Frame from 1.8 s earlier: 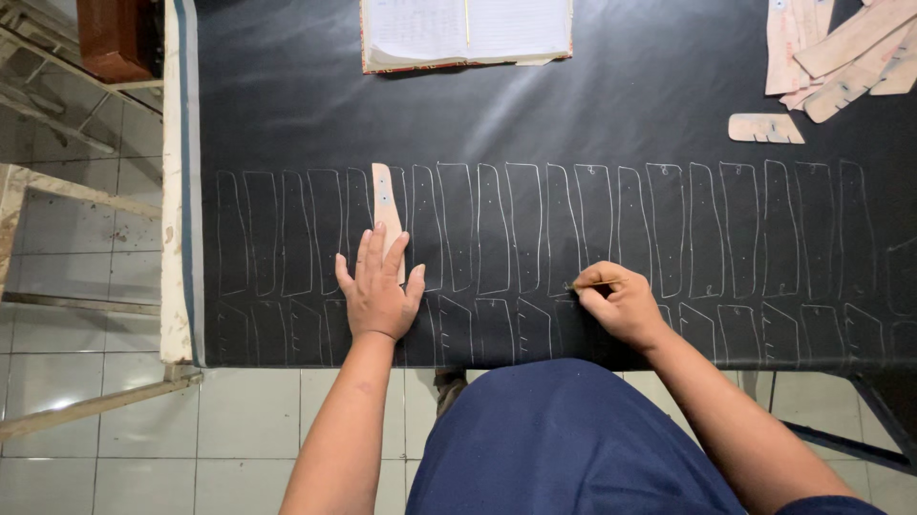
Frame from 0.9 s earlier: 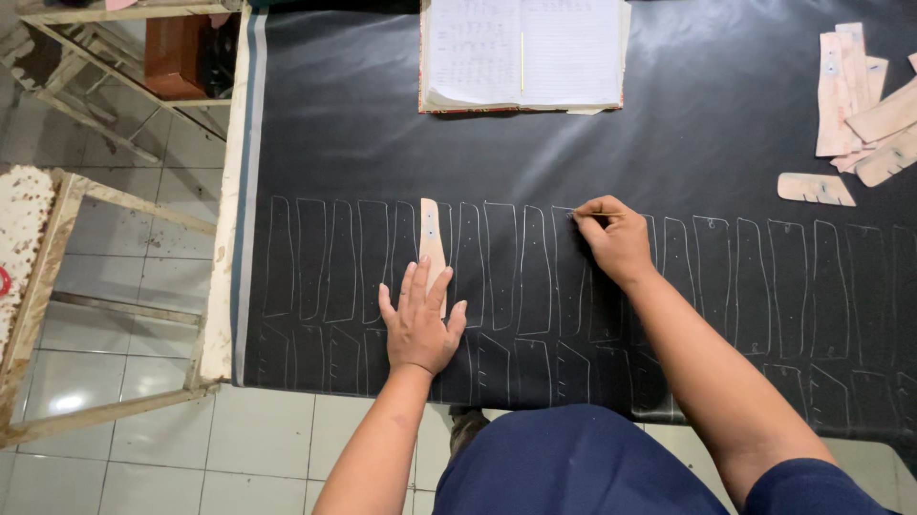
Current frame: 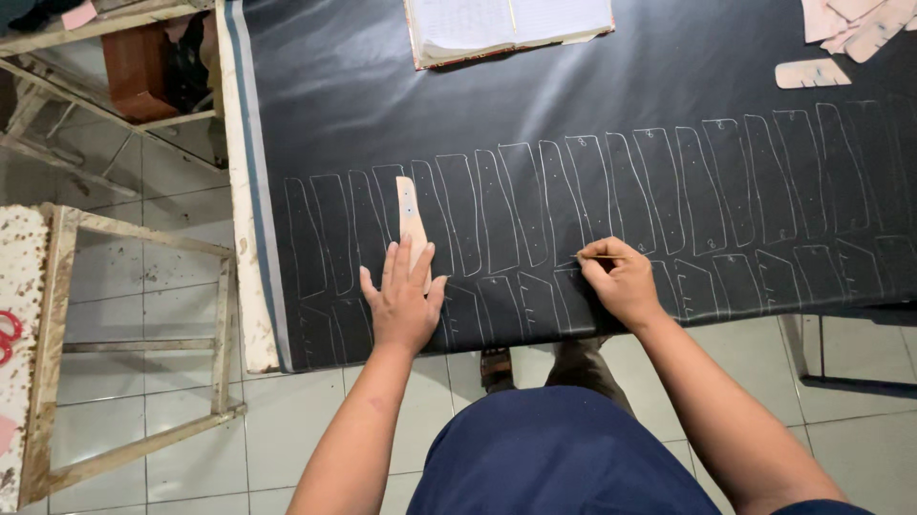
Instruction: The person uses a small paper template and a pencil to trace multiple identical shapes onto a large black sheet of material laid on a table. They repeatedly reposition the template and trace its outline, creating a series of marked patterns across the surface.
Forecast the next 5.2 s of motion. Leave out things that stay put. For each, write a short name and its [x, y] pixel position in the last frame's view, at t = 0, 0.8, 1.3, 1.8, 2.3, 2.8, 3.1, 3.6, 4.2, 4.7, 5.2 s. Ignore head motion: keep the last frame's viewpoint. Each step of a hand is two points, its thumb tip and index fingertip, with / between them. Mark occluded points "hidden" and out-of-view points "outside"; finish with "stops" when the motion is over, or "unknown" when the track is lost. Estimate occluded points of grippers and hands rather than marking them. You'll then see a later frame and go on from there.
long pink paper template: [413, 235] [414, 242] [410, 246] [413, 244] [378, 243] [365, 244] [363, 245] [360, 247] [357, 250] [358, 251] [350, 252]
thin yellow pencil: [599, 256] [572, 189] [544, 156] [547, 192] [543, 266] [548, 264] [503, 186] [486, 162] [476, 255] [475, 277] [450, 245]
left hand: [443, 279]/[430, 245] [440, 288]/[428, 252] [438, 293]/[426, 257] [443, 293]/[431, 256] [400, 288]/[394, 257] [387, 290]/[381, 257] [385, 289]/[378, 257] unknown
right hand: [585, 261]/[584, 255] [557, 194]/[558, 189] [529, 162]/[528, 157] [534, 199]/[533, 195] [530, 272]/[529, 265] [533, 270]/[532, 264] [486, 190]/[488, 186] [476, 164]/[473, 160] [464, 262]/[462, 259] [464, 284]/[460, 277] [441, 251]/[438, 245]

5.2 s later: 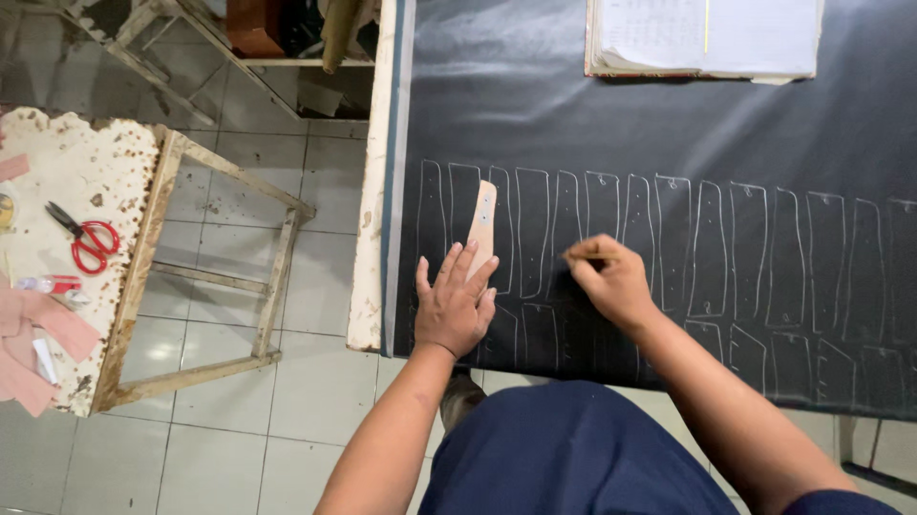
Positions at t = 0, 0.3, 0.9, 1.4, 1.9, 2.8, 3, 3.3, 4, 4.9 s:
long pink paper template: [480, 242] [480, 244] [481, 246] [529, 311] [511, 317] [514, 306] stops
thin yellow pencil: [587, 257] [567, 180] [564, 183] [560, 258] [532, 294] [508, 176] [499, 167] [498, 169] [466, 278] [492, 246]
left hand: [490, 294]/[495, 260] [490, 295]/[494, 262] [492, 299]/[495, 264] [508, 357]/[534, 332] [471, 354]/[493, 334] [469, 360]/[495, 324] [468, 361]/[492, 325] [468, 361]/[494, 325] [467, 355]/[483, 330] [470, 349]/[492, 320]
right hand: [576, 262]/[573, 254] [547, 181]/[548, 177] [552, 184]/[549, 180] [543, 258]/[545, 253] [522, 295]/[520, 287] [492, 176]/[494, 170] [484, 167]/[486, 161] [482, 168]/[482, 163] [456, 283]/[453, 276] [488, 243]/[484, 235]

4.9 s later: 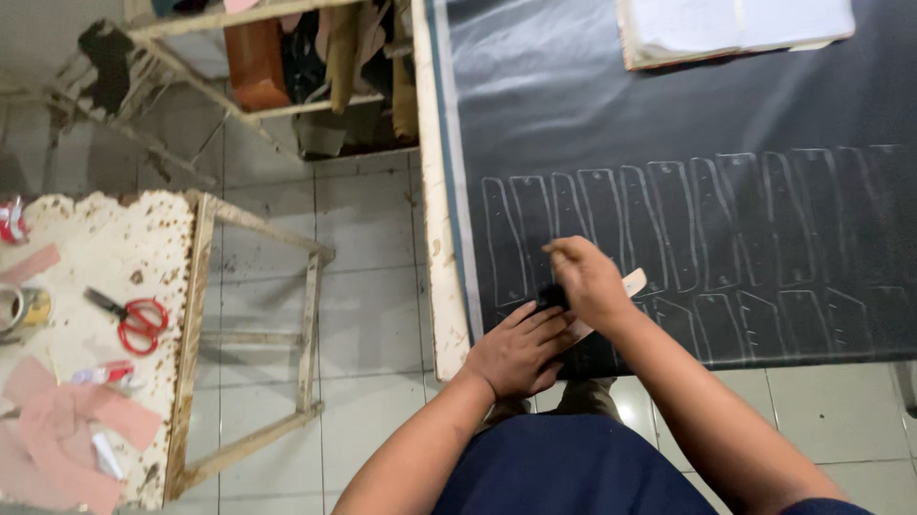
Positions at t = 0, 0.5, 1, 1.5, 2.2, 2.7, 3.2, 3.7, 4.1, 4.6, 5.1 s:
long pink paper template: [596, 312] [585, 308] [547, 285] [539, 284] [525, 290] [512, 298] [501, 308] [504, 304] [509, 295] [523, 310] [630, 287]
thin yellow pencil: [560, 257] [593, 244] [650, 229] [729, 220] [849, 212] outside outside outside outside [794, 241] [700, 291]
left hand: [561, 365]/[579, 331] [557, 361]/[574, 329] [541, 345]/[548, 308] [554, 315]/[543, 295] [548, 315]/[536, 296] [531, 325]/[516, 303] [515, 331]/[504, 314] [523, 329]/[509, 308] [531, 304]/[508, 282] [566, 304]/[527, 291] [666, 284]/[657, 279]
right hand: [558, 255]/[549, 248] [594, 257]/[591, 229] [648, 244]/[649, 215] [723, 228]/[729, 198] [834, 222]/[846, 194] [905, 198]/outside outside outside outside [787, 243]/[775, 232] [697, 307]/[677, 300]

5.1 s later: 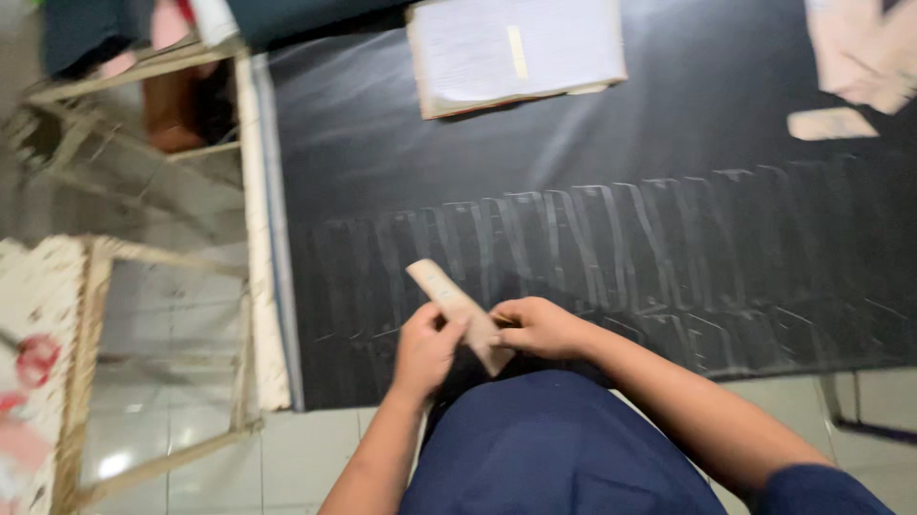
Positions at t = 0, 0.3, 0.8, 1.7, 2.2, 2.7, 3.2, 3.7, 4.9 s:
long pink paper template: [461, 315] [464, 284] [382, 168] [382, 168] [382, 168] [382, 168] [382, 168] [387, 163] [321, 167]
thin yellow pencil: [504, 320] [489, 289] [500, 218] [777, 384] [775, 391] [774, 381] [577, 291] [403, 212] [343, 171]
large black sheet: [587, 207] [587, 207] [587, 207] [592, 241] [579, 236] [582, 234] [554, 202] stops
left hand: [463, 316]/[464, 311] [404, 320]/[389, 303] [324, 347]/[285, 327] [299, 355]/[306, 347] [301, 362]/[300, 353] [316, 364]/[305, 362] [314, 350]/[294, 333] [353, 250]/[358, 218] [299, 190]/[297, 168]
right hand: [495, 337]/[489, 329] [478, 306]/[479, 307] [478, 224]/[491, 206] [747, 347]/[745, 371] [741, 360]/[741, 383] [743, 356]/[740, 371] [623, 274]/[629, 274] [391, 220]/[398, 202] [327, 178]/[341, 173]

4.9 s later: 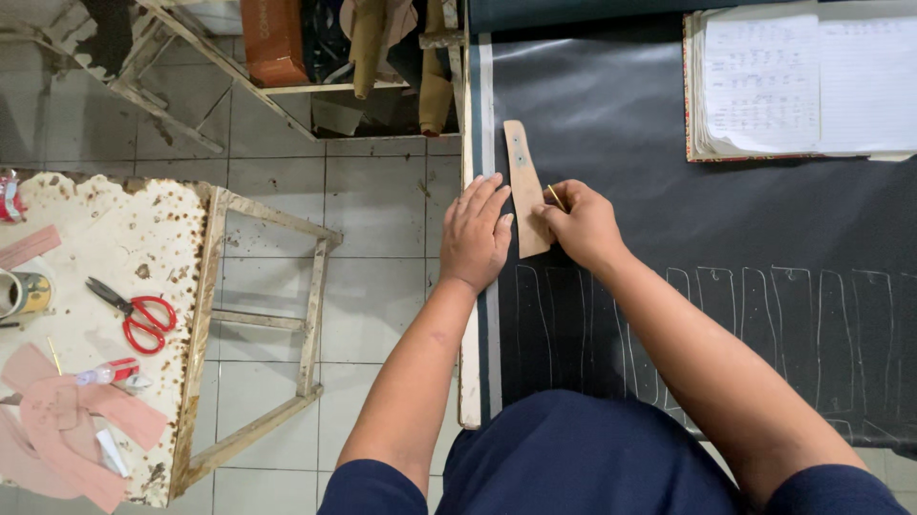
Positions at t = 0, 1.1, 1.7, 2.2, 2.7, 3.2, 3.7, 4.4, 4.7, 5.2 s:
thin yellow pencil: [556, 199] [553, 211] [553, 211] [546, 215] [552, 215] [550, 214] [556, 208] [556, 229] [563, 228] [556, 224]
left hand: [507, 218]/[505, 190] [510, 225]/[513, 197] [515, 227]/[516, 197] [514, 233]/[514, 205] [515, 234]/[516, 206] [515, 232]/[514, 202] [518, 228]/[516, 198] [512, 228]/[510, 195] [512, 231]/[515, 198] [515, 229]/[508, 194]
right hand: [537, 206]/[546, 199] [541, 230]/[544, 200] [550, 222]/[548, 200] [546, 221]/[543, 208] [553, 220]/[545, 209] [552, 223]/[544, 206] [537, 224]/[542, 213] [544, 233]/[552, 213] [560, 244]/[556, 212] [550, 251]/[551, 213]

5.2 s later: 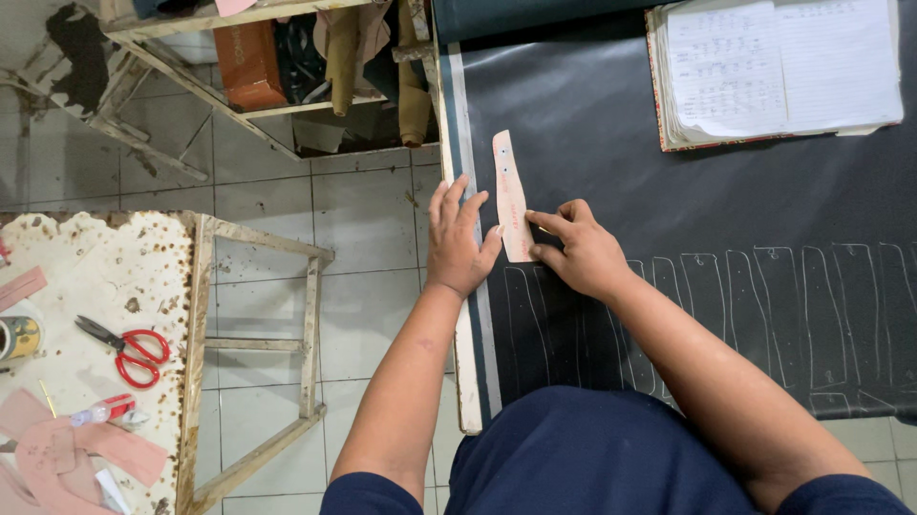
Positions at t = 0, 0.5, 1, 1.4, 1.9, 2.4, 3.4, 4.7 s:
thin yellow pencil: [537, 223] [536, 223] [536, 225] [535, 222] [534, 218] [529, 171] [500, 119] [552, 259]
left hand: [497, 232]/[487, 197] [496, 231]/[494, 202] [495, 233]/[495, 202] [495, 233]/[495, 203] [503, 233]/[495, 200] [544, 250]/[528, 224] [533, 227]/[524, 209] [521, 243]/[513, 206]
right hand: [534, 250]/[531, 212] [536, 248]/[529, 211] [534, 250]/[528, 213] [529, 264]/[528, 212] [537, 252]/[527, 211] [532, 183]/[529, 172] [495, 118]/[500, 116] [545, 263]/[543, 254]

